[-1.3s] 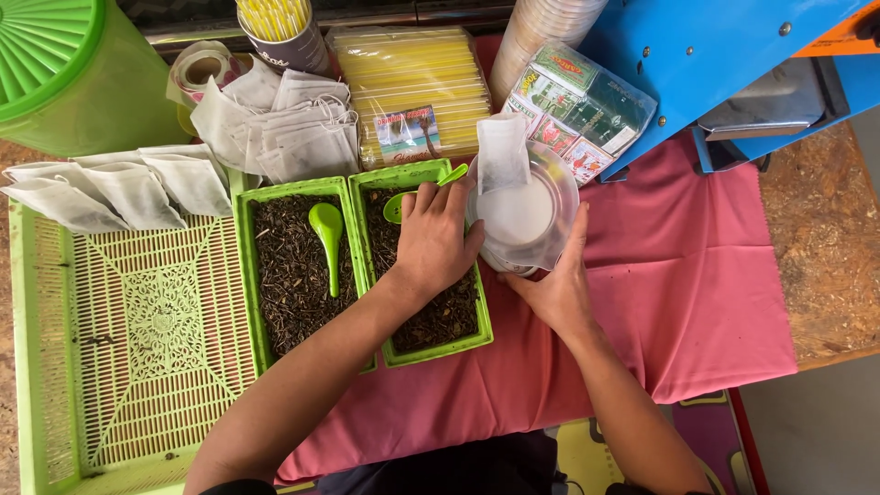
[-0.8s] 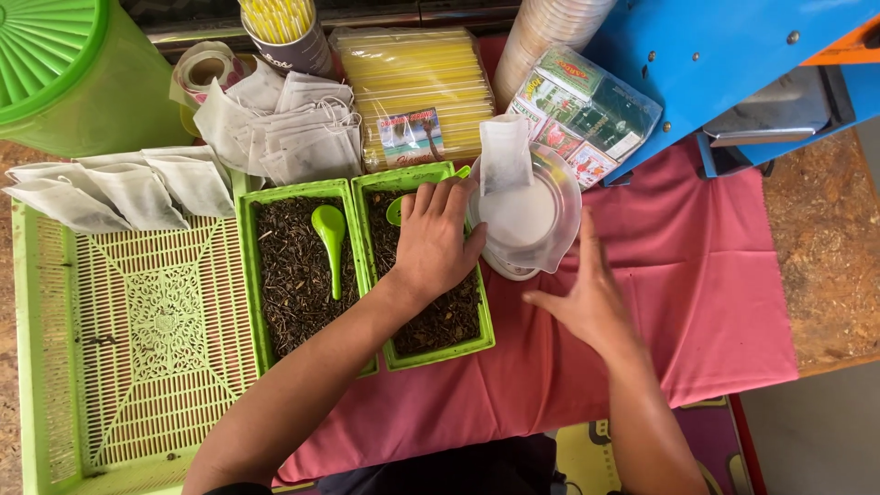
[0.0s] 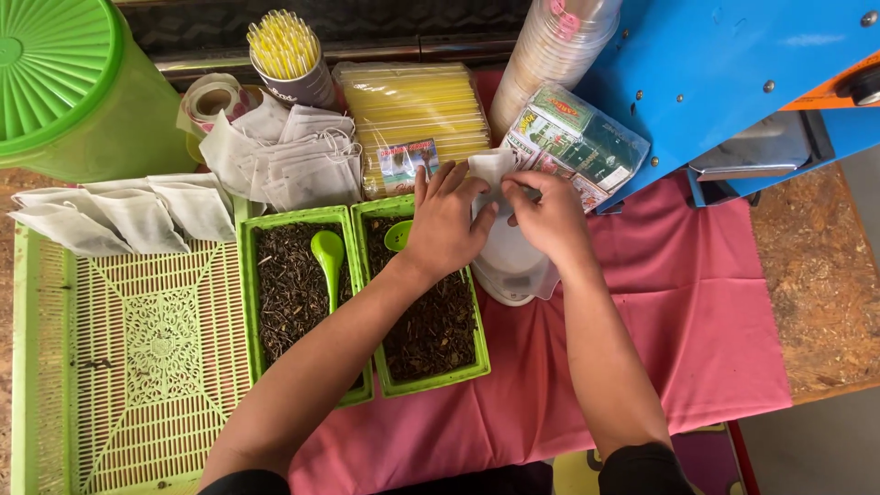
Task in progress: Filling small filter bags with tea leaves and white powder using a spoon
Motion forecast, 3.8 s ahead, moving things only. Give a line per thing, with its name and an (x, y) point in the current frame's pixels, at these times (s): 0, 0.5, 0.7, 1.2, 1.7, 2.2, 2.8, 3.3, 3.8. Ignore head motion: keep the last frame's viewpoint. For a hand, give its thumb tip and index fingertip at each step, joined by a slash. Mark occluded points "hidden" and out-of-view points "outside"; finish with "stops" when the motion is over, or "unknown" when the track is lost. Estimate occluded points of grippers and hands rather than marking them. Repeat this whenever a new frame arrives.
small white filter bag: (491, 176) (498, 195) (478, 222) (371, 228) (303, 234) (223, 234) (169, 237) (183, 238) (174, 241)
left hand: (494, 207)/(486, 192) (489, 208)/(497, 197) (462, 214)/(473, 210) (381, 260)/(373, 228) (329, 267)/(316, 250) (242, 267)/(224, 239) (186, 255)/(170, 231) (182, 270)/(134, 229) (224, 276)/(204, 266)
right hand: (502, 185)/(496, 183) (509, 207)/(527, 182) (494, 210)/(496, 186) (398, 206)/(396, 192) (310, 230)/(305, 225) (216, 241)/(209, 219) (182, 230)/(175, 223) (201, 229)/(191, 225) (192, 226)/(184, 222)

